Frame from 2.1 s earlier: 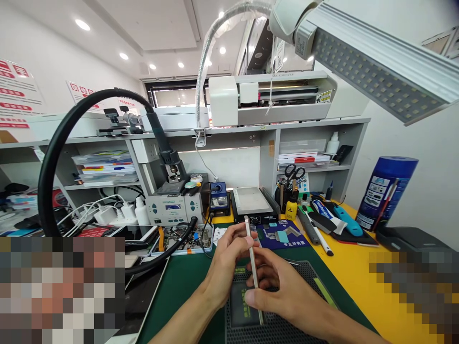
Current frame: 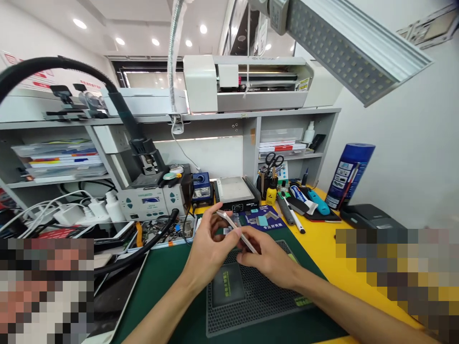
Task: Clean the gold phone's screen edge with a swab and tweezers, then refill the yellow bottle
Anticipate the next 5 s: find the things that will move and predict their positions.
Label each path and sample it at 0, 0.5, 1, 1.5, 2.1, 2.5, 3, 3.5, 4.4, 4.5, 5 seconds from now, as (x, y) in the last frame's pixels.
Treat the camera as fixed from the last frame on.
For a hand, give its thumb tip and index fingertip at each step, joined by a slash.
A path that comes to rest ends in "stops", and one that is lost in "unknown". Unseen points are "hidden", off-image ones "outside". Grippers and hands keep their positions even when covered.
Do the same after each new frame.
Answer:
gold phone with white front: (239, 232) (234, 237) (233, 243) (238, 241) (230, 244) (230, 241) (228, 259) (231, 263) (230, 269) stops
small white wipe: (311, 207) (311, 207) (311, 207) (311, 207) (311, 207) (311, 207) (311, 207) hidden hidden (315, 193) (283, 165)
left hand: (239, 225)/(223, 203) (233, 231)/(219, 212) (220, 243)/(213, 224) (218, 249)/(214, 222) (212, 238)/(201, 218) (211, 234)/(215, 233) (227, 265)/(233, 257) (223, 270)/(232, 260) (221, 277)/(233, 267) stops
right hand: (236, 257)/(228, 236) (245, 262)/(234, 234) (252, 256)/(235, 239) (247, 243)/(236, 235) (242, 253)/(231, 241) (238, 252)/(227, 247) (245, 266)/(239, 264) (288, 194)/(289, 192) unknown

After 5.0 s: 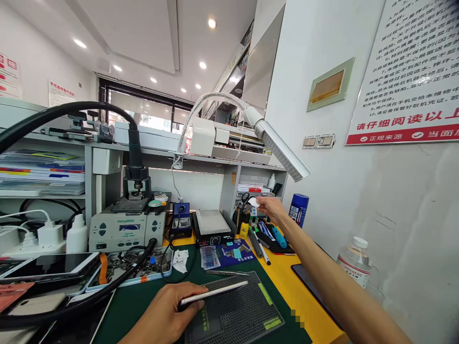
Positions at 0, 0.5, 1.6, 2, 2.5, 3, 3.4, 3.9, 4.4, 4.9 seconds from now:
gold phone with white front: (214, 292) (214, 292) (214, 291) (214, 292) (213, 292) (213, 295) (214, 303) (211, 316) (210, 320) (212, 322)
small yellow bottle: (244, 230) (244, 230) (249, 225) (252, 227) (257, 232) (263, 232) (273, 246) (279, 257) (282, 255) (282, 255)
small white wipe: (254, 203) (246, 213) (265, 207) (264, 207) (266, 207) (269, 209) (275, 223) (282, 232) (289, 225) (262, 268)
black bottle cap: (246, 219) (246, 219) (259, 214) (260, 214) (262, 217) (267, 217) (274, 232) (281, 243) stops
left hand: (205, 299)/(212, 293) (204, 298)/(214, 292) (205, 299)/(214, 293) (204, 300)/(213, 291) (204, 301)/(213, 291) (205, 302)/(213, 292) (205, 309)/(216, 308) (196, 333)/(209, 316) (195, 342)/(210, 320) outside/(210, 326)
right hand: (255, 201)/(255, 201) (245, 209)/(247, 208) (264, 202)/(262, 204) (263, 201)/(262, 202) (263, 202)/(263, 204) (268, 203)/(268, 206) (273, 219)/(273, 221) (280, 230)/(281, 232) (288, 225)/(288, 230) (259, 265)/(262, 270)

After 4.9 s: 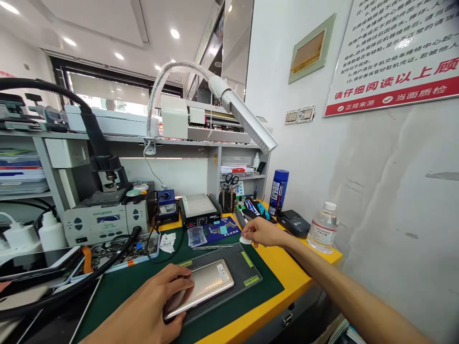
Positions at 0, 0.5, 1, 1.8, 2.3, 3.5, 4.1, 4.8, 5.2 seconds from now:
small yellow bottle: (262, 226) (262, 226) (262, 226) (262, 226) (261, 228) (264, 237) (268, 243) (273, 249) (275, 250)
small white wipe: (245, 239) (221, 227) (213, 226) (221, 227) stops
black bottle cap: (263, 216) (263, 216) (263, 216) (263, 216) (264, 216) (268, 226) (271, 229) (276, 235) (277, 236)
left hand: (179, 310)/(195, 291) (175, 317)/(194, 292) (178, 318)/(195, 290) (177, 318)/(193, 295) (185, 307)/(193, 291) (269, 242)/(263, 240) (275, 246)/(267, 242) (281, 253)/(276, 251) (282, 257)/(277, 254)
right hand: (241, 236)/(244, 240) (219, 225)/(220, 228) (211, 224)/(212, 225) (223, 223)/(226, 222) (261, 214)/(265, 214) (260, 226)/(270, 234) (266, 229)/(280, 239) (270, 238)/(287, 246) (272, 241)/(284, 244)

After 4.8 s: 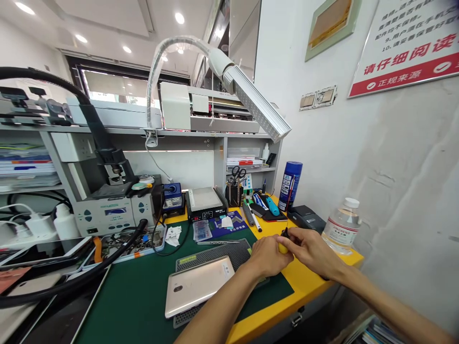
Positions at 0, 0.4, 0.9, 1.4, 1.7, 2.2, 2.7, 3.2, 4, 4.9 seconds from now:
black bottle cap: (285, 234) (287, 235) (287, 235) (286, 236) (286, 235) (287, 235) (286, 229) (282, 220) (281, 216) (263, 216)
right hand: (279, 237)/(299, 247) (281, 241)/(295, 244) (280, 237)/(282, 234) (283, 240)/(282, 235) (283, 239)/(285, 239) (281, 241)/(283, 238) (285, 234)/(278, 219) (282, 222)/(279, 211) (283, 212)/(280, 211) (258, 213)/(258, 211)

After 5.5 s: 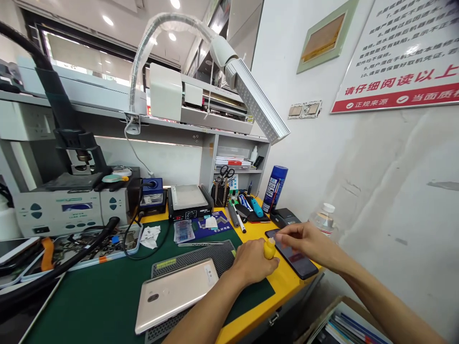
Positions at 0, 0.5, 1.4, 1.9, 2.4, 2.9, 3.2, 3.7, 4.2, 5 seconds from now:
right hand: (275, 236)/(275, 241) (270, 238)/(271, 242) (269, 238)/(269, 241) (271, 235)/(269, 242) (271, 235)/(270, 242) (270, 239)/(270, 245) (261, 238)/(276, 249) (263, 236)/(279, 252) (263, 235)/(281, 250) (264, 233)/(281, 249)

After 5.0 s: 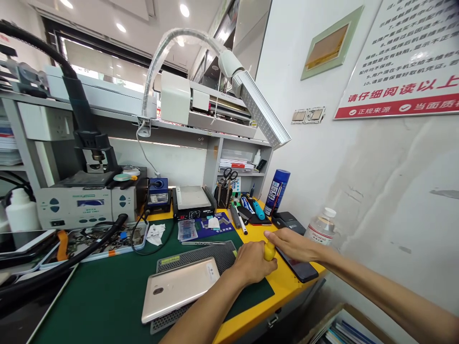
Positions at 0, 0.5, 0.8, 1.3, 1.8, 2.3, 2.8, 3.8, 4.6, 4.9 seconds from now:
black bottle cap: hidden hidden hidden hidden hidden hidden hidden hidden (250, 220) (275, 220)
right hand: (265, 234)/(281, 250) (259, 233)/(282, 247) (265, 234)/(278, 251) (265, 232)/(279, 250) (264, 238)/(280, 255) (265, 240)/(282, 250) (272, 223)/(278, 241) (245, 224)/(247, 220) (248, 224)/(249, 221) (277, 213)/(277, 214)

